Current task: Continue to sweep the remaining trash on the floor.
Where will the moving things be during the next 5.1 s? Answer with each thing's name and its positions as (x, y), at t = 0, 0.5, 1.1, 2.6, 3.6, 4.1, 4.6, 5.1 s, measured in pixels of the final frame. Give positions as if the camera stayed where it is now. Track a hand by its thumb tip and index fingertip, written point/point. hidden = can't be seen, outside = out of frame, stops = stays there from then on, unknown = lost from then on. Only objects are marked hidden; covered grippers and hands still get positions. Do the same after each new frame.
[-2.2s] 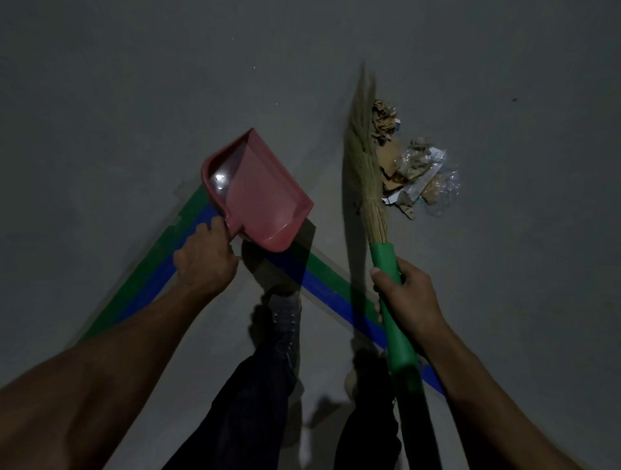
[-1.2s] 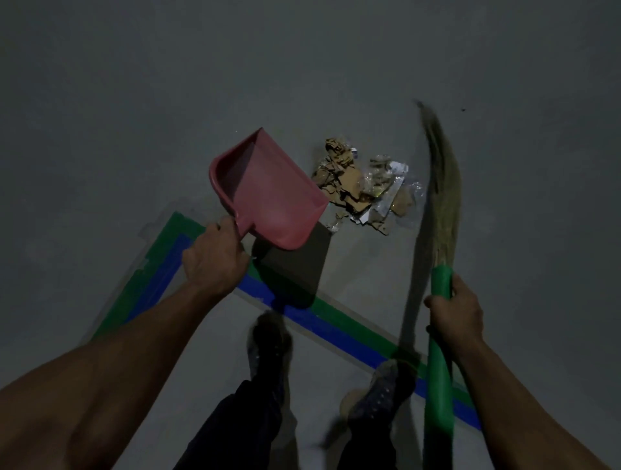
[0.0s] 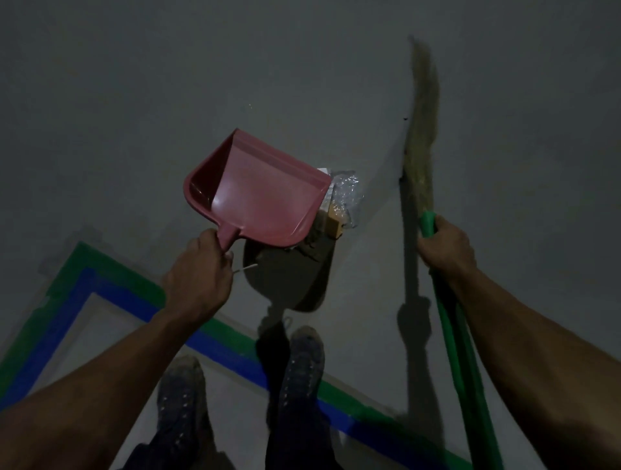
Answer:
pink plastic dustpan: (257, 190) (234, 208) (177, 267) (181, 282) (205, 242) (200, 260) (226, 258) (208, 266)
grass broom with green handle: (427, 216) (423, 275) (375, 297) (327, 314) (283, 293) (345, 296) (300, 327) (306, 322)
pile of cardboard and plastic scraps: (336, 204) (336, 204) (336, 204) (336, 204) (261, 226) (250, 236) (249, 247) (229, 247)
crumpled brown paper wad: hidden hidden hidden (232, 197) (219, 175) (202, 181) stops
left hand: (228, 249)/(217, 248) (201, 274)/(190, 271) (133, 342)/(126, 332) (139, 325)/(130, 320) (171, 270)/(165, 263) (160, 291)/(153, 289) (189, 289)/(185, 281) (174, 303)/(164, 295)
right hand: (419, 241)/(426, 226) (425, 318)/(437, 274) (378, 341)/(385, 293) (321, 350)/(339, 312) (291, 326)/(291, 288) (341, 330)/(358, 292) (302, 363)/(310, 321) (306, 358)/(317, 315)

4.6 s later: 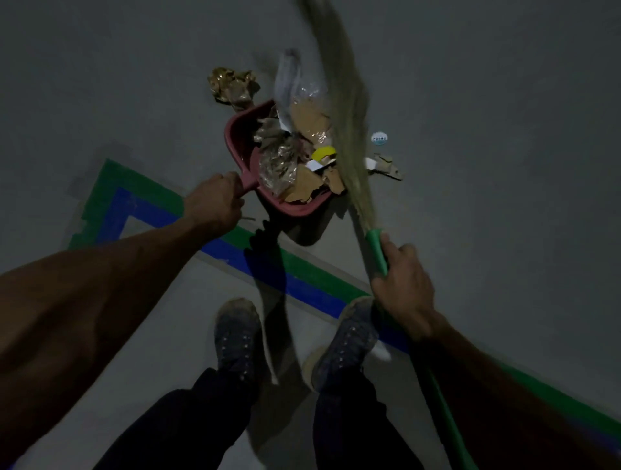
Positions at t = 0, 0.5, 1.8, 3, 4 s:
pink plastic dustpan: (278, 160) (260, 169) hidden hidden hidden
grass broom with green handle: (374, 234) (386, 222) outside hidden hidden
pile of cardboard and plastic scraps: (301, 150) (277, 154) outside hidden outside
left hand: (240, 197)/(234, 188) (225, 212)/(213, 204) unknown
right hand: (379, 271)/(386, 226) (389, 262)/(399, 215) unknown

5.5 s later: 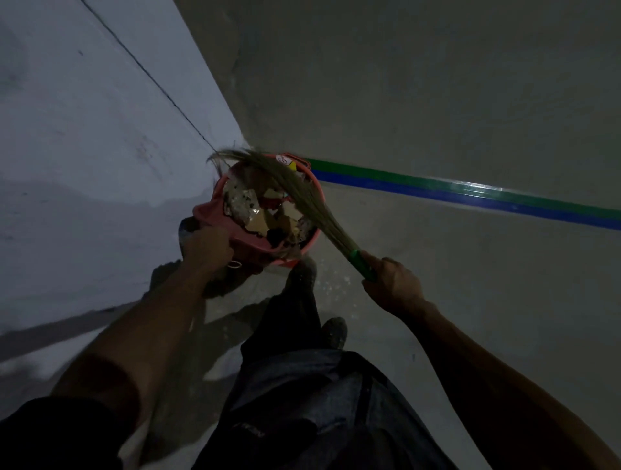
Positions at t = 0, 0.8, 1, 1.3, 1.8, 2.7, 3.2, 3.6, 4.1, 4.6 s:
pink plastic dustpan: (243, 233) (240, 228) (241, 212) (245, 208) (244, 219) (304, 303) (490, 259) outside outside outside
grass broom with green handle: (356, 257) (329, 264) (322, 256) (320, 251) (320, 260) (418, 416) (583, 420) outside outside outside
left hand: (225, 247)/(219, 250) (230, 238)/(222, 239) (232, 225)/(225, 223) (242, 219)/(235, 219) (239, 236)/(231, 231) (264, 349)/(254, 331) (415, 294)/(416, 268) (573, 298)/(573, 277) outside outside
right hand: (365, 278)/(362, 246) (333, 281)/(334, 258) (324, 270)/(324, 259) (322, 262)/(322, 254) (321, 273)/(323, 262) (400, 445)/(431, 408) (546, 433)/(595, 425) outside outside outside

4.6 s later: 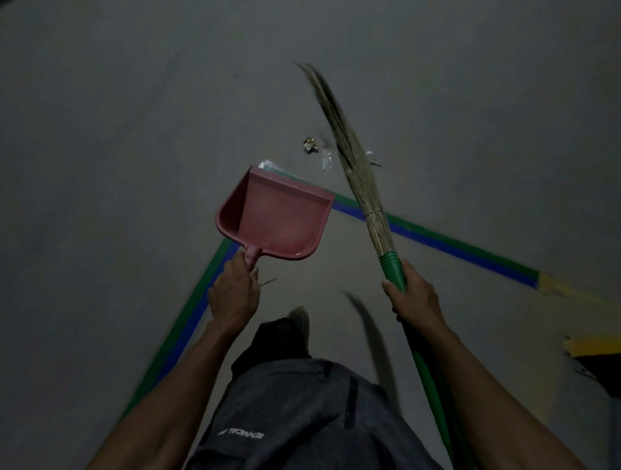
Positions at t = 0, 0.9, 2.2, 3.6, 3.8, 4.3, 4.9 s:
pink plastic dustpan: (275, 215) (330, 82) (281, 128) (321, 149) (326, 157) (331, 162) (328, 172)
grass broom with green handle: (389, 257) (411, 106) (320, 146) (394, 161) (390, 173) (387, 154) (371, 169)
crumpled brown paper wad: (310, 145) (310, 145) (326, 140) (357, 136) stops
left hand: (253, 270)/(241, 257) (321, 112)/(312, 113) (275, 146)/(270, 141) (311, 160)/(306, 158) (317, 166)/(312, 166) (324, 172)/(320, 172) (321, 186)/(316, 185)
right hand: (384, 281)/(396, 258) (413, 116)/(413, 116) (317, 152)/(317, 153) (389, 169)/(394, 167) (387, 181)/(391, 179) (386, 164)/(391, 155) (376, 179)/(374, 167)

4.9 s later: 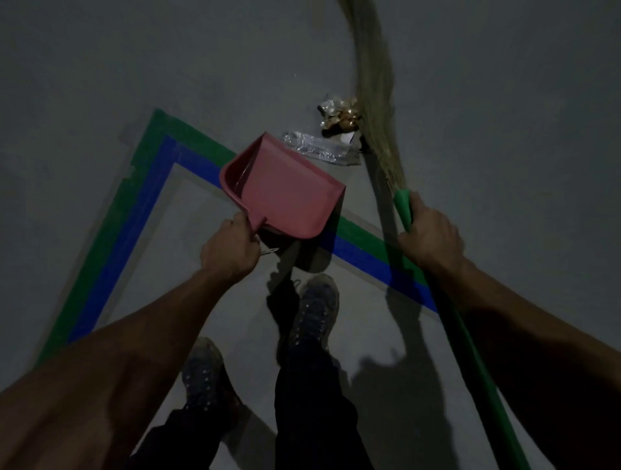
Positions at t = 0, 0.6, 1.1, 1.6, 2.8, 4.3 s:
pink plastic dustpan: (281, 187) (286, 170) (278, 180) (279, 180) (217, 185) (175, 205)
grass broom with green handle: (402, 196) (378, 194) (424, 216) (336, 269) (332, 185) (299, 198)
crumpled brown paper wad: (340, 114) (317, 132) (269, 169) (264, 162) (198, 179) (161, 198)
clear plastic wrapper strip: (321, 147) (331, 162) (296, 190) (285, 190) (249, 190) (214, 201)
left hand: (253, 234)/(243, 226) (255, 213)/(247, 206) (232, 227)/(229, 213) (234, 224)/(233, 210) (183, 238)/(179, 230) (141, 262)/(133, 250)
right hand: (405, 235)/(413, 191) (382, 231)/(381, 196) (424, 260)/(435, 211) (338, 308)/(349, 259) (340, 222)/(336, 185) (312, 234)/(304, 191)

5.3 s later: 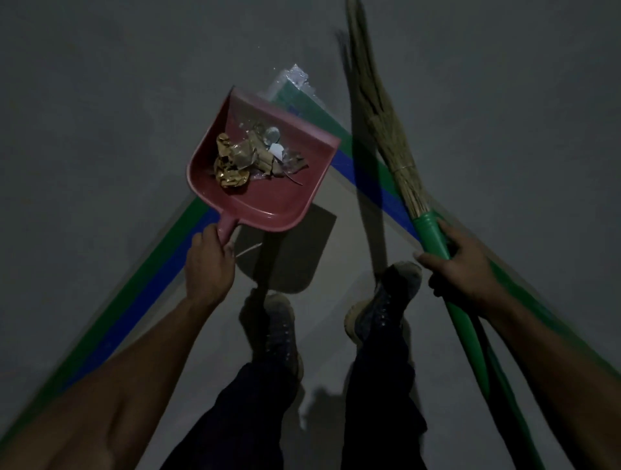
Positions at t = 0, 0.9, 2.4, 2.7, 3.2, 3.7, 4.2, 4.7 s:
pink plastic dustpan: (260, 161) (265, 176) (389, 168) (392, 165) (370, 167) (364, 166) (343, 166) (325, 174)
grass broom with green handle: (424, 219) (423, 250) (513, 207) (466, 242) (495, 200) (477, 233) (427, 219) (461, 196)
crumpled brown paper wad: (233, 163) (237, 172) (371, 161) (375, 156) (353, 159) (348, 159) (328, 160) (306, 170)
clear plastic wrapper strip: (291, 163) (298, 185) (408, 178) (406, 172) (392, 175) (388, 174) (369, 177) (349, 180)
left hand: (226, 242)/(217, 231) (217, 256)/(209, 244) (351, 210)/(343, 204) (357, 205)/(347, 198) (336, 210)/(326, 202) (332, 208)/(322, 200) (311, 211)/(304, 203) (292, 220)/(286, 212)
right hand: (417, 253)/(434, 216) (414, 276)/(425, 252) (507, 230)/(517, 205) (468, 268)/(474, 237) (492, 224)/(499, 197) (479, 261)/(483, 228) (433, 243)/(433, 212) (459, 223)/(463, 192)

